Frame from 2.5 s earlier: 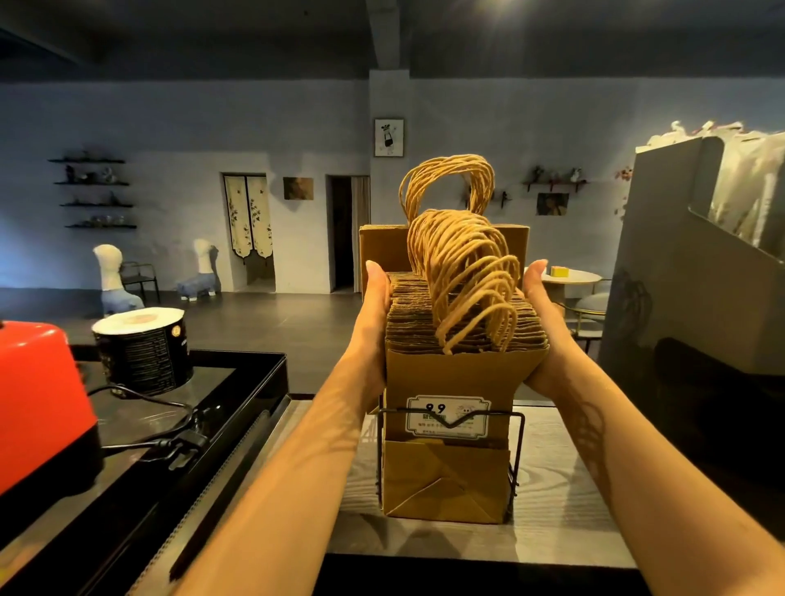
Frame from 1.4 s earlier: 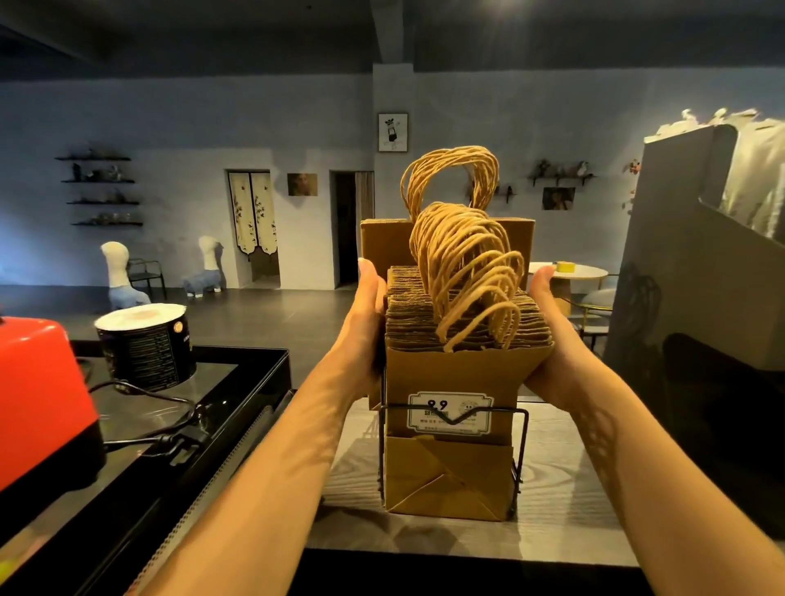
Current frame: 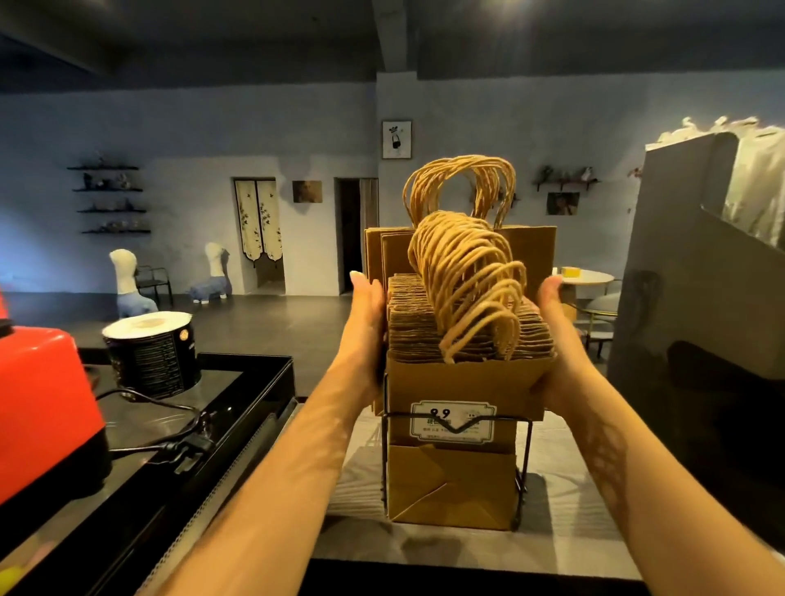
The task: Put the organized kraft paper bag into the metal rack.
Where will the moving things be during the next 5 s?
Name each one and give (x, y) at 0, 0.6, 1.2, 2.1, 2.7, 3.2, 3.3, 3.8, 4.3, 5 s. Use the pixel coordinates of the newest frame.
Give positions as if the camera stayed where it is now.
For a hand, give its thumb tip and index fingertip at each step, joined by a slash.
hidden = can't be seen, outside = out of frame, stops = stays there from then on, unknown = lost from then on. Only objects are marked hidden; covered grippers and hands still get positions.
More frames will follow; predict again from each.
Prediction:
left hand: (363, 271)/(418, 286) (362, 294)/(404, 307) (361, 279)/(391, 280) (372, 321)/(399, 339) (368, 284)/(392, 290) (370, 217)/(375, 198) (382, 212)/(386, 216) (366, 222)/(374, 238) (387, 205)/(400, 221) (353, 222)/(377, 243)
right hand: (547, 277)/(486, 296) (547, 306)/(515, 313) (523, 339)/(517, 340) (523, 363)/(507, 376) (528, 330)/(507, 343) (546, 226)/(544, 211) (524, 209)/(513, 195) (498, 214)/(493, 224) (497, 219)/(488, 212) (533, 225)/(506, 256)

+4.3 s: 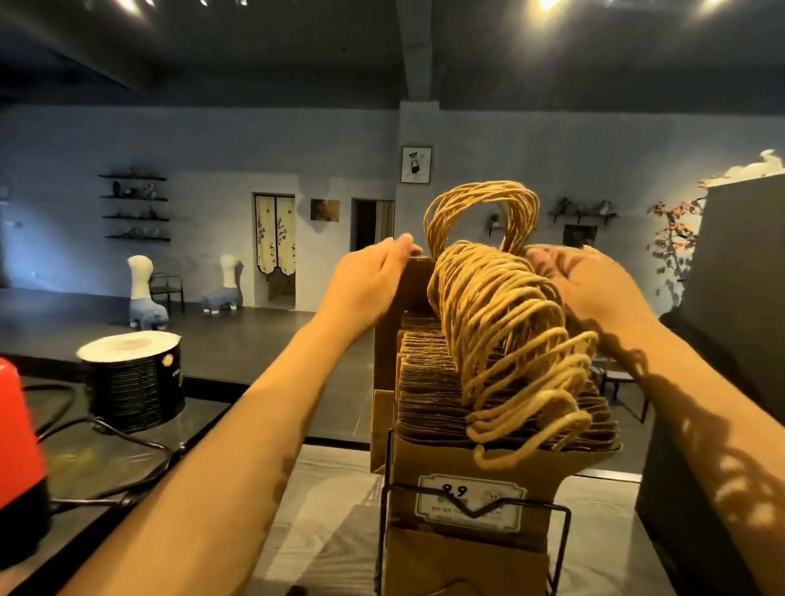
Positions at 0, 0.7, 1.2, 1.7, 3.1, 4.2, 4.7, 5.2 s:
stack of small kraft paper bags: (477, 457) (477, 457) (477, 457) (477, 457) (483, 457) (476, 447) (470, 431) (468, 427)
left hand: (406, 231)/(419, 249) (366, 247)/(392, 271) (375, 386)/(398, 396) (346, 351)/(380, 345) (385, 387)/(435, 344) (375, 451)/(406, 442) (376, 498)/(382, 515) (417, 550)/(392, 532)
right hand: (533, 253)/(520, 245) (575, 264)/(538, 295) (549, 423)/(546, 427) (606, 379)/(570, 366) (626, 383)/(547, 358) (601, 474)/(541, 446) (535, 550)/(526, 516) (518, 576)/(526, 525)

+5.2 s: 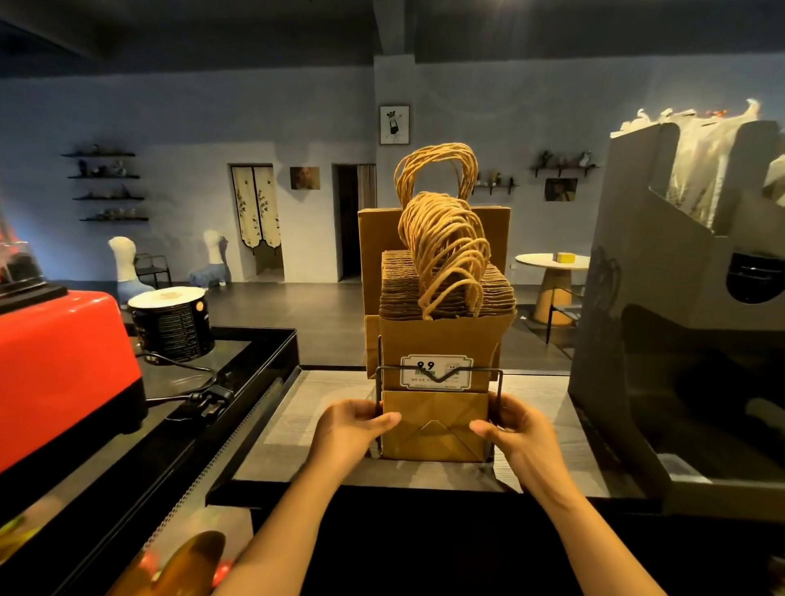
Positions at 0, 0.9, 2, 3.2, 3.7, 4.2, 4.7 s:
left hand: (402, 412)/(385, 408) (412, 399)/(390, 382) (361, 350)/(388, 356) (362, 326)/(387, 327) (367, 342)/(395, 343) (371, 345)/(402, 343) (359, 344)/(396, 354)
right hand: (470, 420)/(478, 395) (461, 402)/(465, 383) (479, 374)/(477, 354) (523, 337)/(480, 343) (500, 349)/(475, 353) (498, 351)/(465, 360) (516, 352)/(476, 359)

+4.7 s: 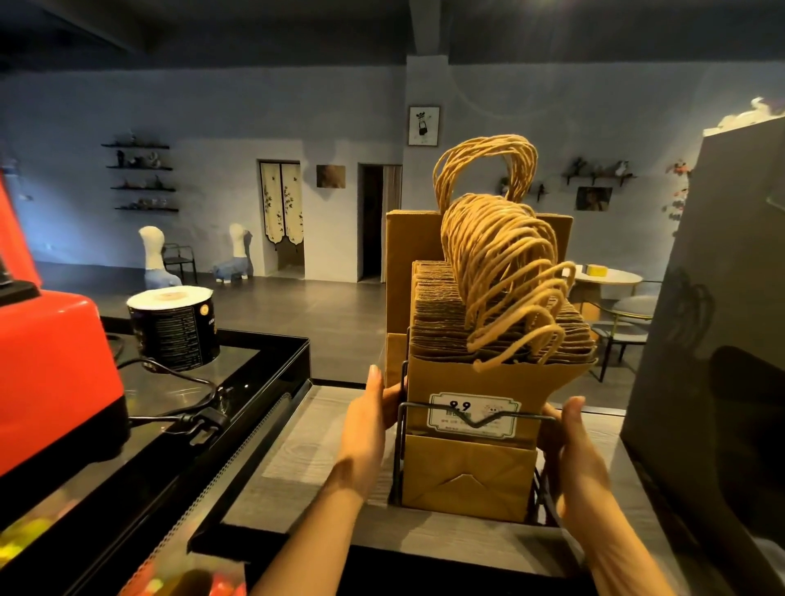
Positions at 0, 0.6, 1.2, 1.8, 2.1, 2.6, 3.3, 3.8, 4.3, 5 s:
left hand: (379, 368)/(421, 381) (367, 380)/(405, 395) (391, 399)/(403, 389) (398, 391)/(385, 404) (377, 404)/(378, 410) (380, 400)/(400, 392) (384, 369)/(418, 395) (395, 288)/(441, 307) (396, 257)/(443, 262) (398, 244)/(432, 255)
right hand: (570, 394)/(517, 394) (564, 405)/(527, 414) (555, 415)/(529, 406) (570, 409)/(513, 409) (563, 413)/(508, 412) (566, 415)/(497, 408) (513, 434)/(499, 420) (550, 334)/(523, 340) (576, 265)/(508, 286) (594, 254)/(528, 272)

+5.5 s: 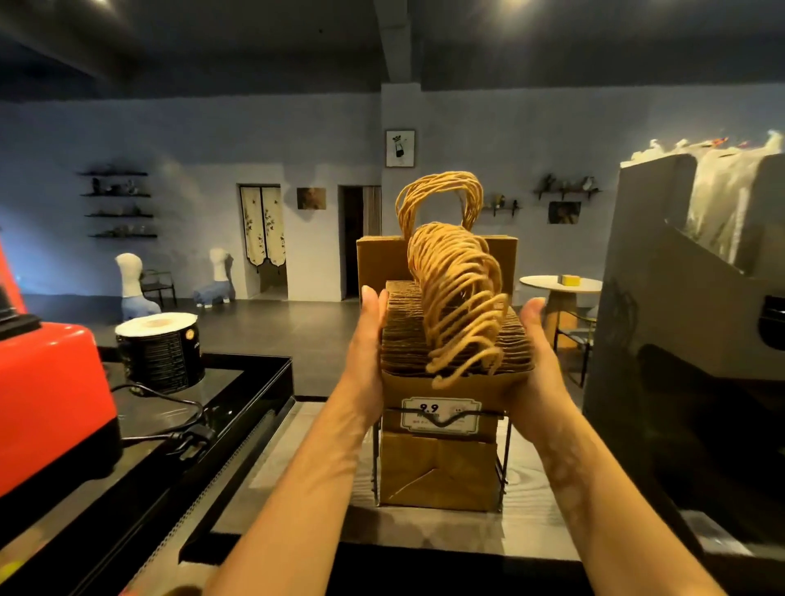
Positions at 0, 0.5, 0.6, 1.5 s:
stack of small kraft paper bags: (446, 381) (446, 382) (443, 379) (452, 408)
left hand: (364, 289)/(409, 291) (366, 293)/(411, 296) (367, 297)/(416, 304) (363, 390)/(378, 386)
right hand: (535, 298)/(476, 309) (534, 289)/(481, 292) (527, 290)/(471, 297) (607, 388)/(542, 387)

